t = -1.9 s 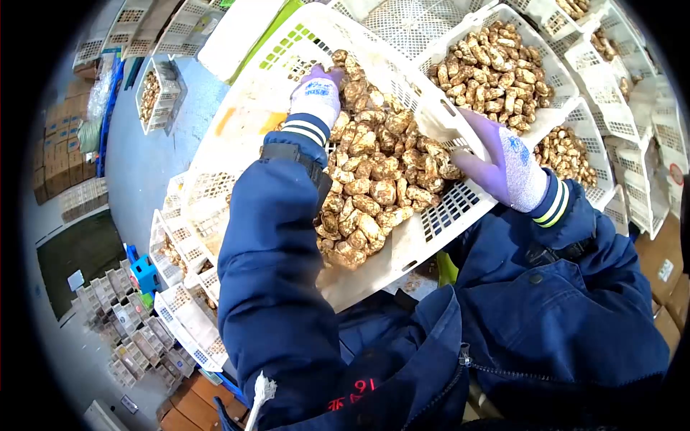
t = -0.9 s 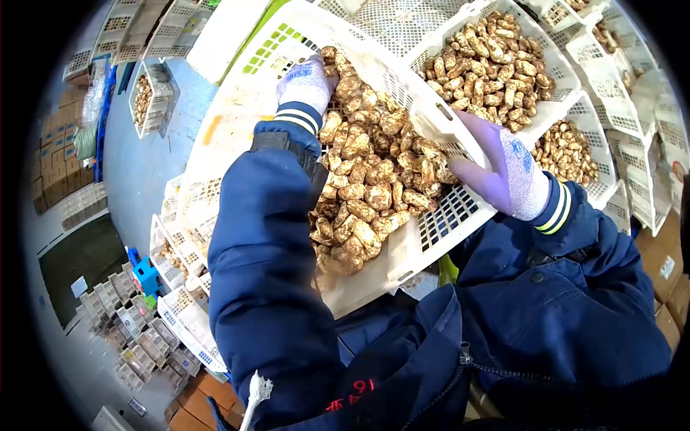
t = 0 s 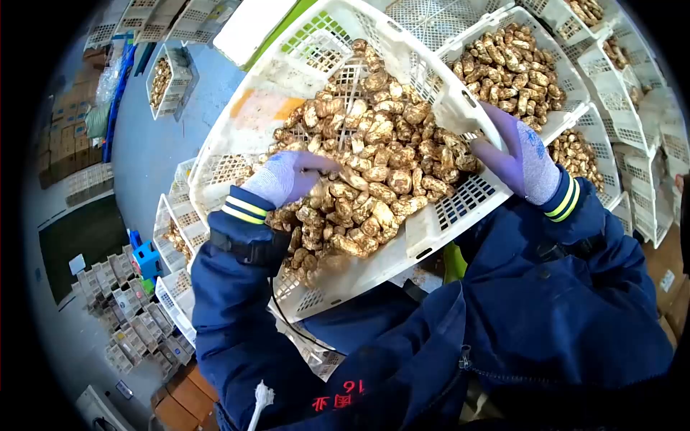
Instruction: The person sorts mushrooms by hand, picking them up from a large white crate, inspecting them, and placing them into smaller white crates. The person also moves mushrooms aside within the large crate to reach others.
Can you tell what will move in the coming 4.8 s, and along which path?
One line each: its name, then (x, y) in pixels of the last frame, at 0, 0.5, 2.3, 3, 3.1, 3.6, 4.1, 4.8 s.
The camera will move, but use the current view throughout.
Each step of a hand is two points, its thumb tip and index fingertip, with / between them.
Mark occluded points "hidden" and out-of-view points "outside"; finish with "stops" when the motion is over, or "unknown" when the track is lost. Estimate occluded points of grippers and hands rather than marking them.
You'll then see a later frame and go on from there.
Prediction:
large white crate of mushrooms: (343, 159) (344, 149) (325, 170) (311, 193) (316, 193) (320, 197) (320, 212) (317, 202)
handful of brown mushrooms: hidden hidden (261, 196) (312, 234) (313, 232) (311, 236) (312, 238) (314, 245)
left hand: (309, 169)/(327, 159) (336, 106)/(333, 94) (232, 184)/(261, 173) (327, 229)/(322, 212) (327, 229)/(319, 208) (327, 230)/(323, 216) (328, 233)/(323, 218) (330, 242)/(329, 225)
right hand: (477, 145)/(475, 101) (478, 144)/(473, 106) (478, 147)/(476, 113) (481, 156)/(495, 132) (484, 153)/(497, 129) (492, 153)/(487, 130) (496, 164)/(493, 142) (492, 161)/(491, 142)

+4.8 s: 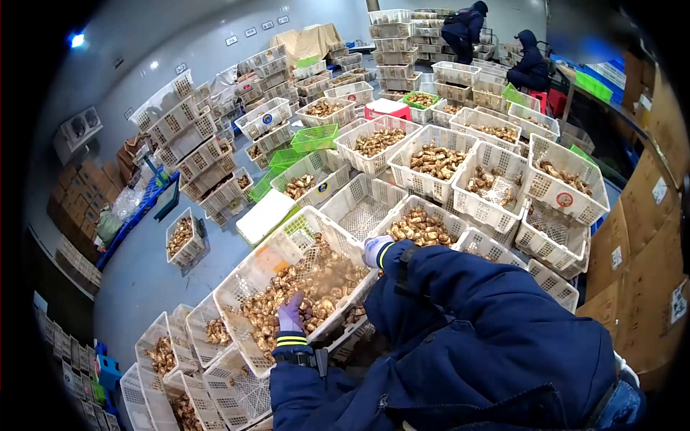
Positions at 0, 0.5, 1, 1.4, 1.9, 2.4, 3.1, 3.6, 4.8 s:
large white crate of mushrooms: (295, 288) (297, 288) (295, 288) (297, 295) (298, 299) (301, 290) (305, 280) (304, 279) (309, 268)
handful of brown mushrooms: (292, 300) (292, 299) (294, 302) (294, 299) (199, 347) hidden hidden hidden hidden
left hand: (301, 292)/(300, 294) (300, 292)/(299, 295) (296, 293)/(300, 292) (274, 287)/(294, 285) (179, 341)/(190, 332) (262, 280)/(263, 277) (248, 265)/(257, 255) (299, 274)/(290, 275) (304, 269)/(295, 273)
right hand: (371, 258)/(372, 254) (371, 257)/(371, 253) (365, 256)/(372, 251) (362, 255)/(367, 245) (362, 256)/(362, 237) stops

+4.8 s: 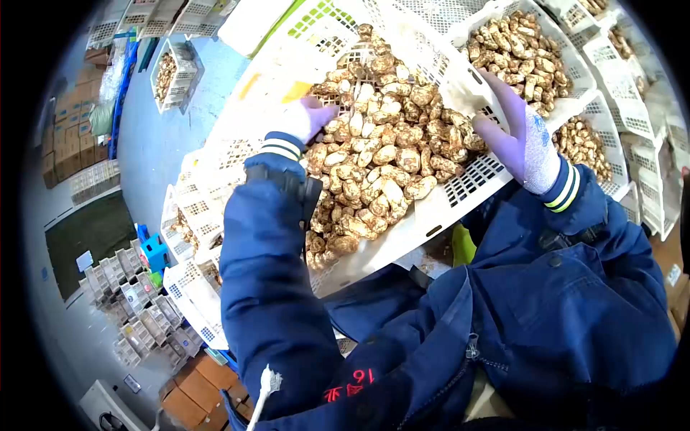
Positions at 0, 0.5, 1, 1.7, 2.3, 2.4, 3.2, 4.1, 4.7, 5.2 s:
large white crate of mushrooms: (354, 140) (355, 136) (351, 162) (346, 159) (350, 157) (350, 159) (349, 162) (359, 155) (357, 157) (361, 146)
handful of brown mushrooms: hidden hidden (249, 152) (281, 156) (310, 161) (307, 166) (290, 196) (322, 143) (337, 140) (349, 138)
left hand: (339, 105)/(321, 108) (361, 79)/(349, 63) (216, 140)/(242, 120) (341, 126)/(337, 119) (330, 135)/(330, 123) (360, 156)/(336, 146) (269, 168)/(306, 160) (349, 149)/(340, 134) (441, 170)/(428, 149) (434, 175)/(428, 146)

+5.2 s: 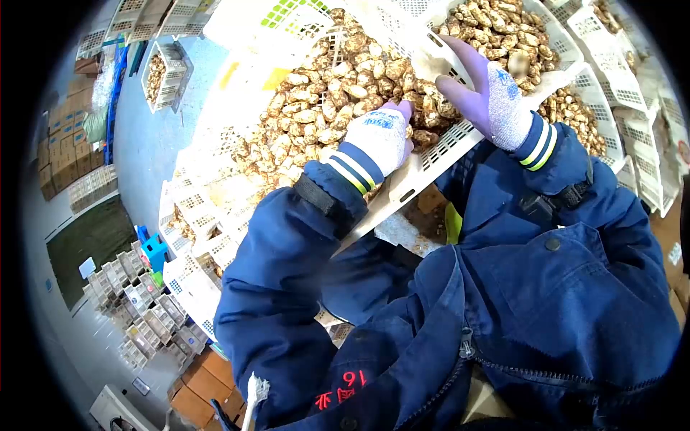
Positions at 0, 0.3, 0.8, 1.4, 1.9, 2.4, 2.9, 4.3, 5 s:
large white crate of mushrooms: (328, 116) (327, 121) (321, 130) (320, 135) (319, 141) (322, 126) (324, 123) (331, 107) (334, 102)
handful of brown mushrooms: (318, 111) (325, 109) (249, 150) (188, 196) hidden hidden hidden hidden hidden
handful of brown mushrooms: hidden hidden hidden hidden hidden hidden (259, 94) hidden (330, 36)
left hand: (408, 143)/(401, 116) (346, 114)/(351, 97) (291, 93)/(291, 77) (185, 191)/(179, 181) (157, 165)/(150, 160) (285, 101)/(277, 100) (263, 91)/(270, 80) (367, 58)/(380, 43) (334, 36)/(337, 17)

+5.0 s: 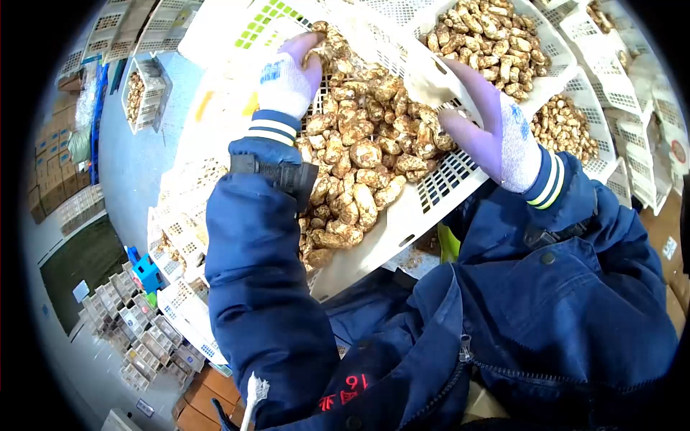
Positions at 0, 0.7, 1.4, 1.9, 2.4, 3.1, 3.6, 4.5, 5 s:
large white crate of mushrooms: (321, 135) (316, 146) (316, 144) (327, 157) (327, 157) (324, 134) (326, 136) (317, 161) (301, 174)
handful of brown mushrooms: (313, 56) (256, 116) (297, 100) (669, 210) hidden hidden hidden hidden hidden
handful of brown mushrooms: hidden hidden hidden hidden hidden hidden hidden (284, 131) (235, 222)
left hand: (317, 56)/(320, 33) (257, 104)/(258, 78) (297, 91)/(305, 78) (677, 220)/(681, 193) (358, 41)/(363, 40) (359, 77)/(355, 65) (345, 70)/(346, 69) (292, 118)/(305, 109) (252, 231)/(258, 203)
right hand: (447, 116)/(446, 64) (445, 113)/(446, 63) (449, 115)/(449, 64) (569, 237)/(585, 208) (560, 207)/(572, 162) (451, 118)/(443, 70) (452, 116)/(449, 69) (451, 125)/(443, 77) (450, 113)/(443, 76)

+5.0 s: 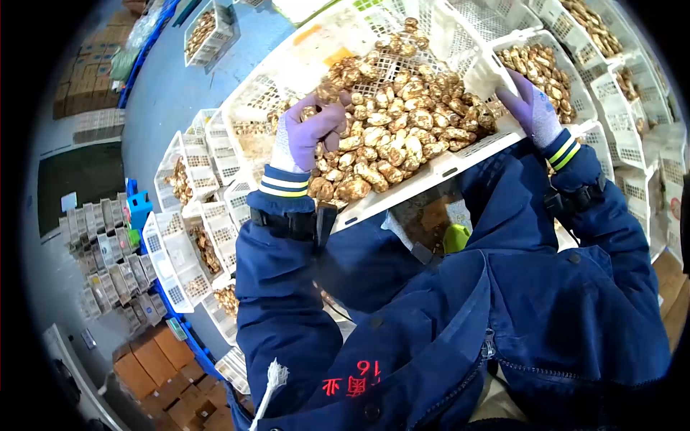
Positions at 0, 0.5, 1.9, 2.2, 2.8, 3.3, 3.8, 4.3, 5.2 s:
large white crate of mushrooms: (372, 110) (366, 113) (393, 103) (394, 101) (389, 104) (383, 105) (383, 109) (383, 103) (373, 101)
handful of brown mushrooms: (321, 103) (298, 140) hidden hidden hidden hidden hidden hidden hidden
handful of brown mushrooms: hidden hidden hidden hidden (361, 66) (373, 71) (362, 93) (383, 85) (432, 71)
left hand: (339, 110)/(342, 102) (316, 137)/(319, 140) (383, 97)/(375, 84) (404, 68)/(401, 63) (354, 47)/(374, 53) (376, 58)/(384, 54) (361, 75)/(366, 76) (410, 110)/(388, 97) (438, 81)/(453, 60)
right hand: (500, 90)/(498, 72) (502, 91)/(501, 76) (501, 96)/(500, 73) (503, 96)/(502, 72) (503, 95)/(501, 72) (502, 95)/(500, 69) (517, 92)/(523, 61) (537, 163)/(534, 134) (513, 118)/(513, 84)

